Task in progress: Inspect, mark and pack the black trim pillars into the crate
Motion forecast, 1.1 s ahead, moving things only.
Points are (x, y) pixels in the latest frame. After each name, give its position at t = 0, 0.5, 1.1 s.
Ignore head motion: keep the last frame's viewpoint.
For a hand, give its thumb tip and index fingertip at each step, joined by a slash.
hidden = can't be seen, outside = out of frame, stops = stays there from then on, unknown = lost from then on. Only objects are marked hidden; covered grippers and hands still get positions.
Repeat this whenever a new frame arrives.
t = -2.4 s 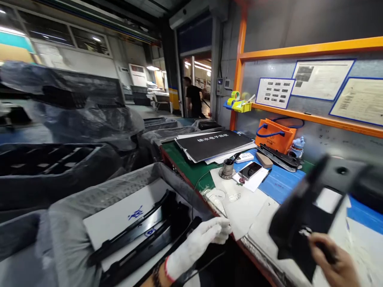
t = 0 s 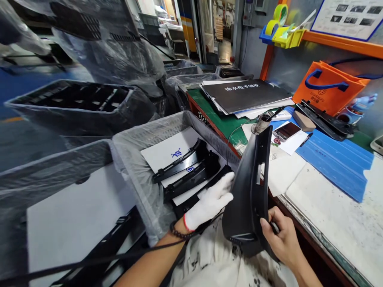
black trim pillar: (250, 195) (236, 218) (240, 225)
small metal trimming knife: (274, 227) (268, 226) (264, 205)
left hand: (233, 195)/(238, 174) (248, 201)/(250, 206) (258, 231)/(254, 230)
right hand: (264, 218)/(271, 230) (265, 228)/(264, 225) (267, 205)/(273, 217)

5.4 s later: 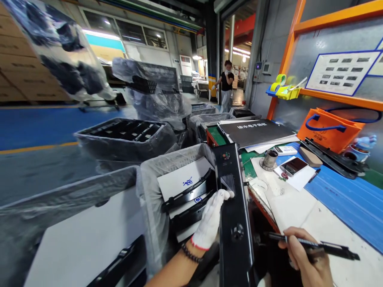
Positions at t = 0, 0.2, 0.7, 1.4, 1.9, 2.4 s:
black trim pillar: (233, 214) (235, 215) (242, 225) (255, 231) (253, 236) (253, 235)
black marker pen: hidden (309, 247) (316, 236) (321, 191) (299, 246) (293, 244)
left hand: (221, 194)/(228, 200) (223, 191)/(230, 199) (231, 200)/(237, 210) (244, 223)/(248, 237) (245, 214)/(254, 223) (244, 220)/(255, 227)

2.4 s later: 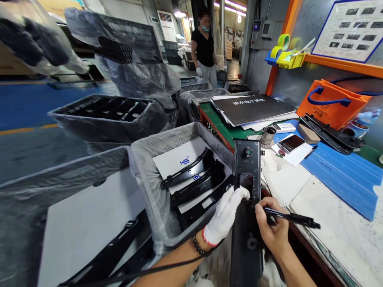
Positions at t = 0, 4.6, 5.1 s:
black trim pillar: (247, 209) (75, 236) (75, 236)
black trim pillar: (113, 247) (74, 274) (81, 270)
left hand: (239, 196)/(249, 201) (120, 255)/(119, 237) (123, 255)/(120, 240)
right hand: (260, 205)/(259, 213) (272, 176)/(273, 174) (276, 177)/(277, 174)

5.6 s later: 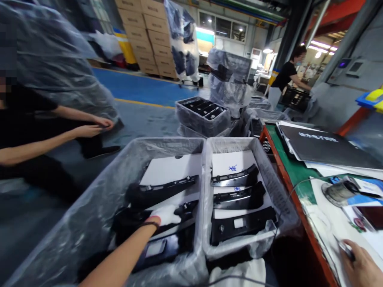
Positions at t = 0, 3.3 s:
black trim pillar: (154, 218) (163, 197)
left hand: (176, 219)/(178, 207) (187, 192)/(190, 184)

